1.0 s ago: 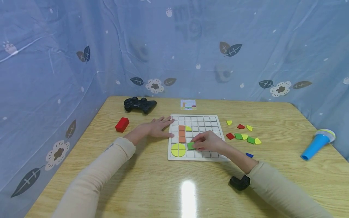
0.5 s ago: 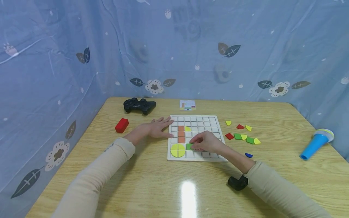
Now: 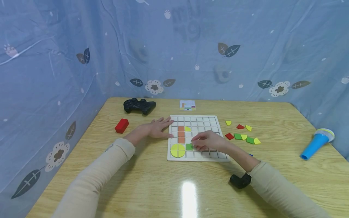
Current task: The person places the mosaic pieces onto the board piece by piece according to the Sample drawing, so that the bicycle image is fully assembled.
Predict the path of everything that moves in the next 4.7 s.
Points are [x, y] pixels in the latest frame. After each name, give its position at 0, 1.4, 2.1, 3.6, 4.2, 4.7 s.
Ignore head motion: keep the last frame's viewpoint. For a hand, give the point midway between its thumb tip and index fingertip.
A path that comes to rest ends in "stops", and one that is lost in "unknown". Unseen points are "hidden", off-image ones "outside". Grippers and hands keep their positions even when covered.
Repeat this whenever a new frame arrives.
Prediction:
green square tile: [250, 140] [250, 140] [249, 140] [250, 134] [238, 131] [225, 137]
right hand: [194, 143] [247, 125] [250, 134] [252, 129] [242, 130] [228, 135]

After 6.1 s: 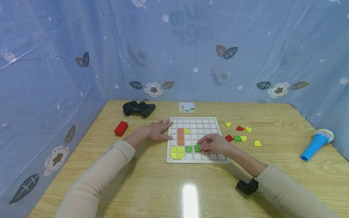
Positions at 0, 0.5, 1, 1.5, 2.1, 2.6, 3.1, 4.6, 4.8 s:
green square tile: [238, 139] [238, 139] [238, 139] [238, 139] [238, 139] [236, 138] [235, 135] [229, 133] [224, 136]
right hand: [199, 147] [197, 147] [201, 144] [217, 134] [233, 124] [236, 133] [235, 134] [232, 130] [228, 134]

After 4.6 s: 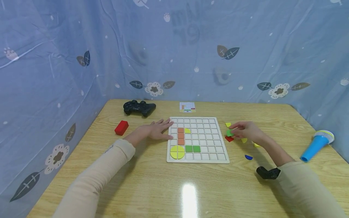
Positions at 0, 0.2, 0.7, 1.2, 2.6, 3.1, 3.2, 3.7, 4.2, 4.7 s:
green square tile: [230, 133] [225, 136] [216, 143] [209, 147] [204, 149] stops
right hand: [232, 131] [228, 134] [220, 142] [213, 146] [209, 144] [221, 140] [223, 139] [239, 138] [247, 148] [247, 156]

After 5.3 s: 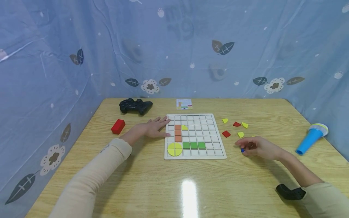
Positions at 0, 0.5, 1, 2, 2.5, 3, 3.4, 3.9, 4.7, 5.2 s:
blue semicircle tile: [243, 150] [240, 145] [226, 143] [204, 147] [197, 152] [194, 151] stops
right hand: [241, 150] [238, 146] [226, 144] [206, 149] [199, 153] [196, 152] [195, 148] [197, 146] [217, 141] [239, 130]

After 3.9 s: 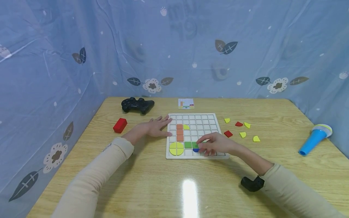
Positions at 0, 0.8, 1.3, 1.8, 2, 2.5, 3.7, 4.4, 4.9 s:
yellow quarter-circle tile: [256, 139] [256, 139] [256, 139] [256, 139] [256, 139] [255, 140] [250, 136] [223, 143] [214, 144]
right hand: [199, 146] [219, 141] [241, 130] [257, 126] [258, 128] [259, 135] [254, 134] [225, 141] [215, 142]

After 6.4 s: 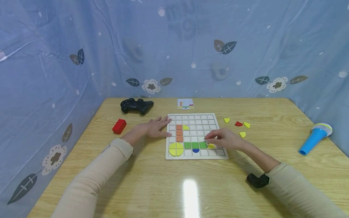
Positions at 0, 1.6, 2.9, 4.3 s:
yellow quarter-circle tile: [243, 134] [243, 134] [236, 135] [213, 151]
right hand: [208, 141] [245, 126] [239, 136] [215, 149]

